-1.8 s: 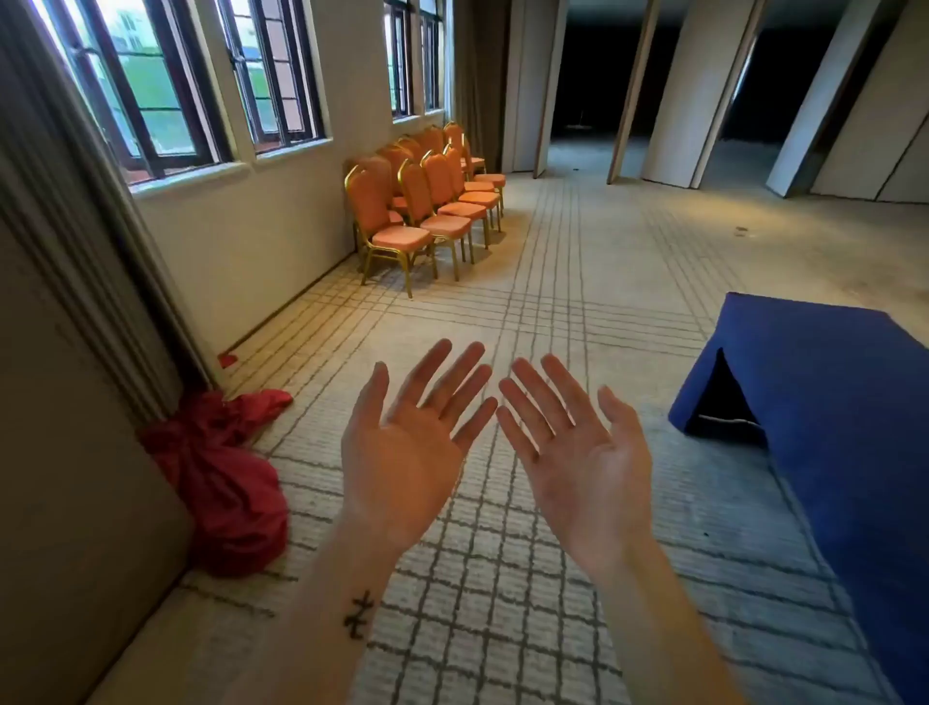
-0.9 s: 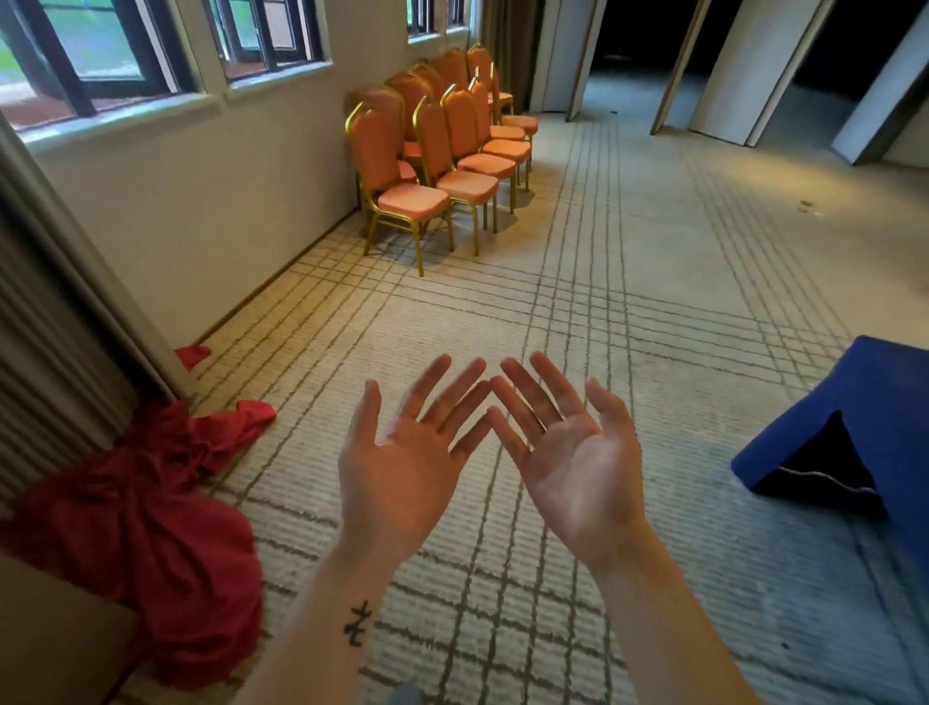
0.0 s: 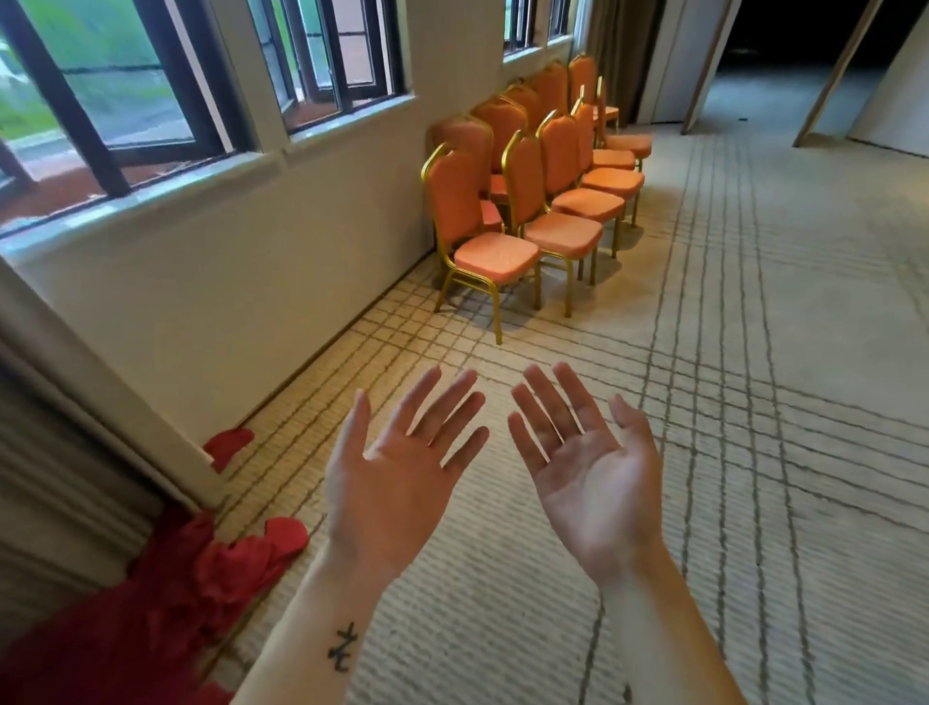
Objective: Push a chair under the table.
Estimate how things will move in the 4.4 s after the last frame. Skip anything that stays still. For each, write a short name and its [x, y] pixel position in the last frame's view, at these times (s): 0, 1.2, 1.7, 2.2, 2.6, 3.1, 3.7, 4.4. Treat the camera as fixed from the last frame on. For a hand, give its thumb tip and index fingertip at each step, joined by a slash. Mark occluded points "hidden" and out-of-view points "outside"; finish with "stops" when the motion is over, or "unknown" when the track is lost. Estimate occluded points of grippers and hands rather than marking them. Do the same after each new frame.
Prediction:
left hand: [374, 389]/[443, 374] [396, 145]/[421, 154] [405, 128]/[424, 136] [408, 103]/[422, 109] [422, 101]/[434, 108] [430, 123]/[439, 132] [439, 122]/[446, 132] [452, 136]/[466, 130]
right hand: [602, 392]/[553, 371] [469, 154]/[451, 155] [472, 130]/[461, 132] [455, 106]/[446, 109] [459, 110]/[450, 113] [453, 131]/[449, 135] [447, 140]/[443, 143] [461, 130]/[457, 137]

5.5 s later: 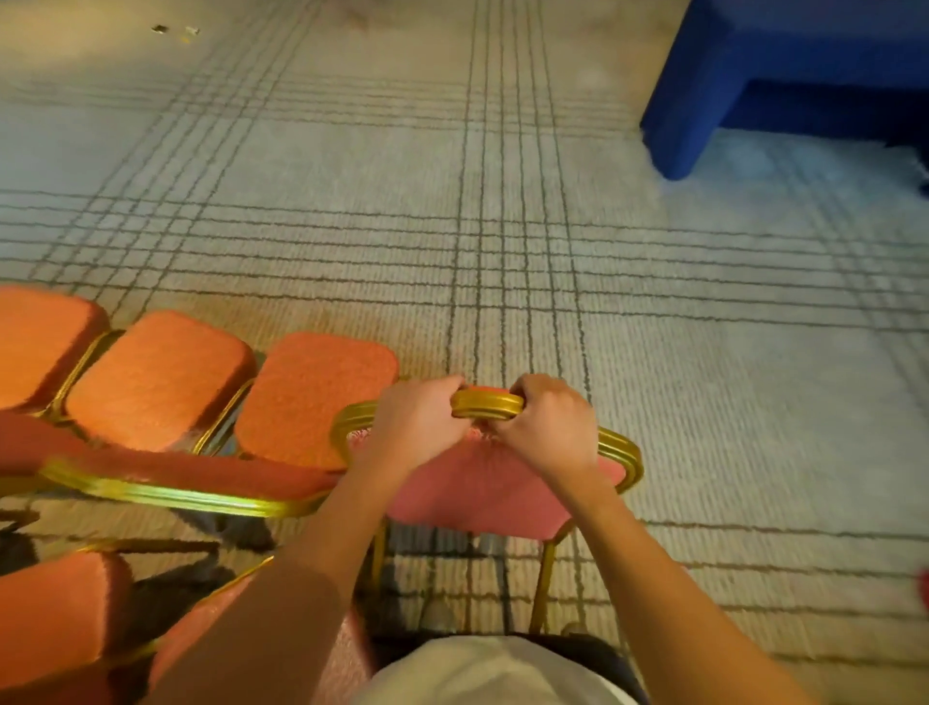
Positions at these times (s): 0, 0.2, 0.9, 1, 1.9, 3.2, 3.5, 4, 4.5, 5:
orange banquet chair with gold frame: [479, 491] [482, 481] [482, 448] [480, 433] [494, 392] [606, 300] [628, 266] [662, 218] [699, 192] [728, 167]
left hand: [472, 406]/[460, 401] [474, 394]/[464, 379] [477, 321]/[459, 324] [480, 297]/[460, 300] [505, 227]/[481, 228] [680, 133]/[665, 113] [705, 95]/[685, 71] [747, 53]/[735, 27] [812, 15]/[788, 7] [825, 2]/outside
right hand: [486, 408]/[517, 407] [512, 398]/[535, 401] [524, 328]/[550, 333] [524, 303]/[550, 307] [536, 226]/[559, 239] [721, 130]/[738, 141] [735, 88]/[752, 97] [779, 43]/[791, 53] [825, 30]/[842, 34] outside/[857, 11]

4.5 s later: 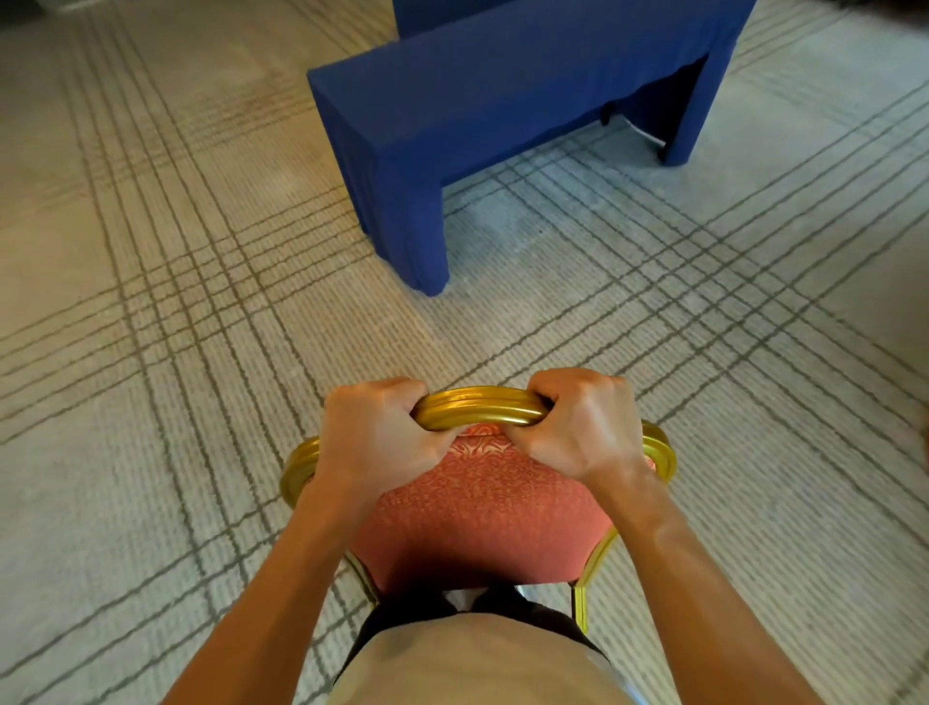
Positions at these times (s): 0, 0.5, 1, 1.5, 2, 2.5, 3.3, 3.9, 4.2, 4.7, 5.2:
orange banquet chair with gold frame: [476, 520] [478, 315] [473, 163] [519, 94] [520, 46] [487, 3] [489, 11] [510, 54] [519, 77] [539, 115] [551, 86]
left hand: [464, 414]/[404, 427] [469, 252]/[432, 250] [470, 117]/[440, 110] [505, 57]/[485, 50] [505, 16]/[486, 15] outside [467, 5]/[457, 7] [494, 42]/[483, 50] [524, 76]/[510, 89] [554, 126]/[542, 125] [526, 101]/[529, 101]
right hand: [508, 412]/[547, 420] [503, 243]/[533, 253] [500, 113]/[526, 121] [535, 63]/[556, 59] [530, 28]/[547, 18] outside outside [506, 37]/[510, 41] [526, 78]/[518, 81] [563, 126]/[546, 122] [577, 90]/[573, 89]

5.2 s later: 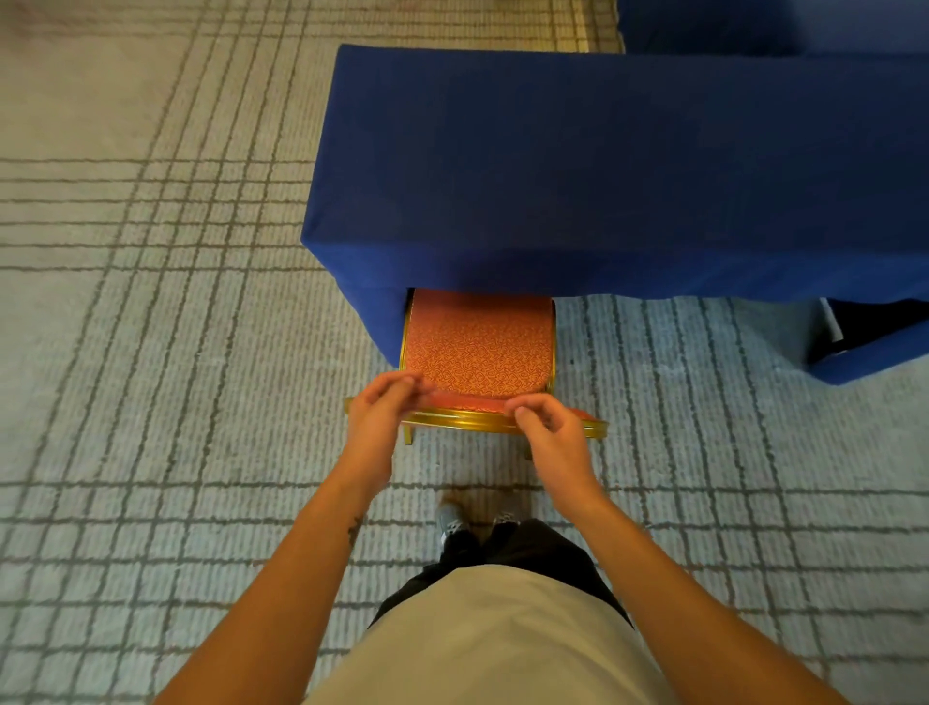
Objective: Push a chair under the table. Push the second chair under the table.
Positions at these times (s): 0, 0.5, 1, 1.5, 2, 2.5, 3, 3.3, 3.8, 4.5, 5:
orange banquet chair with gold frame: [476, 381] [476, 377] [474, 364] [487, 311] [489, 257] [487, 259] [499, 268] [499, 268] hidden hidden hidden
left hand: [413, 383]/[425, 382] [436, 398]/[446, 408] [448, 383]/[459, 382] [466, 311]/[473, 311] [464, 229]/[473, 225] [449, 214]/[467, 227] [301, 263]/[329, 266] [118, 343]/[165, 328] outside outside outside
right hand: [518, 415]/[506, 413] [515, 407]/[491, 423] [503, 388]/[497, 388] [523, 313]/[514, 314] [517, 229]/[510, 231] [501, 217]/[483, 243] [352, 223]/[338, 249] [204, 273]/[196, 302] outside outside outside

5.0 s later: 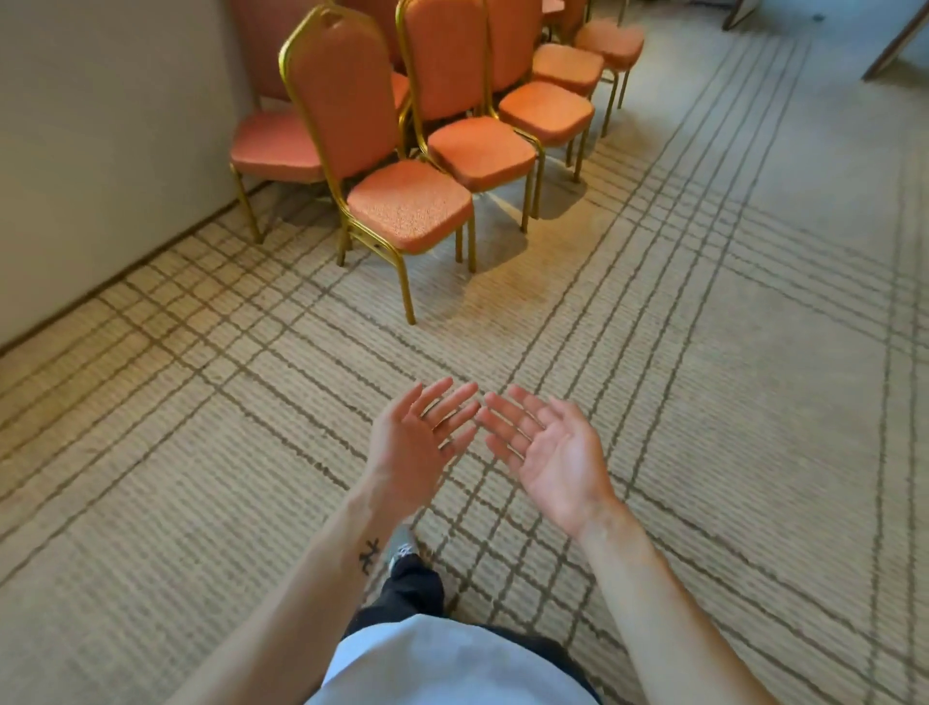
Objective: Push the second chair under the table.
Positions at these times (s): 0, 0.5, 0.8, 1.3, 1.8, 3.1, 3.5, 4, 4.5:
left hand: [426, 385]/[455, 383] [361, 219]/[388, 224] [354, 144]/[377, 154] [299, 77]/[320, 87] outside/[262, 4] outside outside outside outside
right hand: [547, 396]/[511, 392] [463, 218]/[437, 224] [437, 145]/[412, 155] [369, 67]/[351, 81] outside/[299, 10] [334, 7]/[327, 12] [322, 14]/[318, 16] outside outside

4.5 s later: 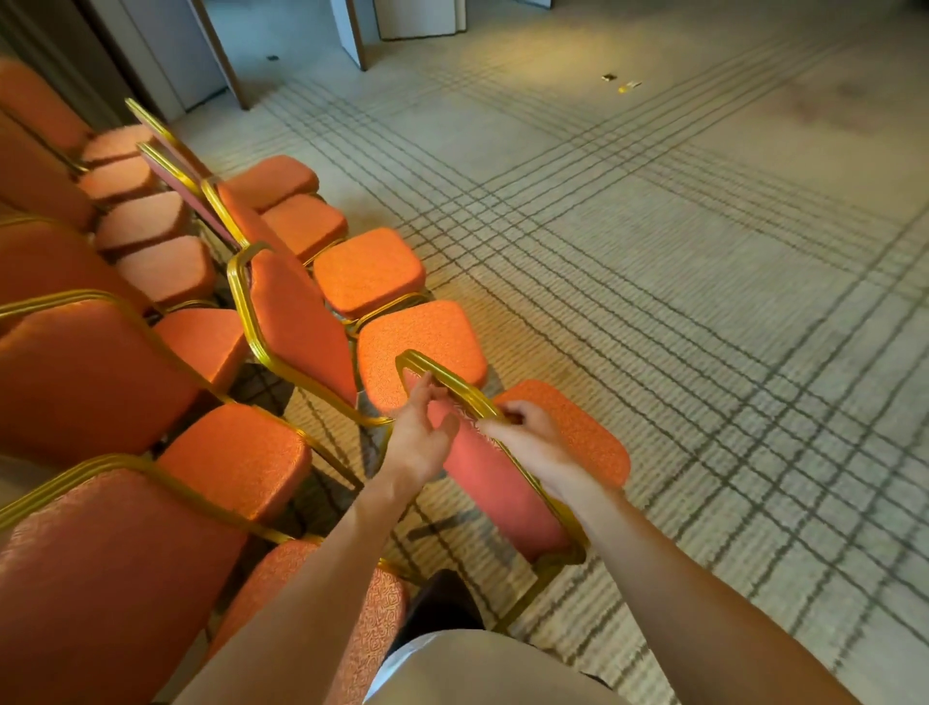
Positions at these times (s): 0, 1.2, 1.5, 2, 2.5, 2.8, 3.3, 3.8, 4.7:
orange banquet chair with gold frame: [496, 480] [529, 437] [536, 428] [569, 418] [566, 427] [562, 430] [608, 452] [691, 501] [867, 608]
left hand: [451, 412]/[449, 381] [540, 304]/[538, 298] [567, 280]/[557, 279] [617, 250]/[599, 247] [620, 253]/[603, 251] [607, 264]/[582, 259] [658, 283]/[635, 265] [871, 342]/[850, 312] outside
right hand: [476, 422]/[483, 416] [564, 317]/[583, 320] [588, 293]/[608, 299] [644, 263]/[662, 266] [647, 280]/[658, 284] [635, 283]/[646, 288] [708, 297]/[712, 321] outside outside

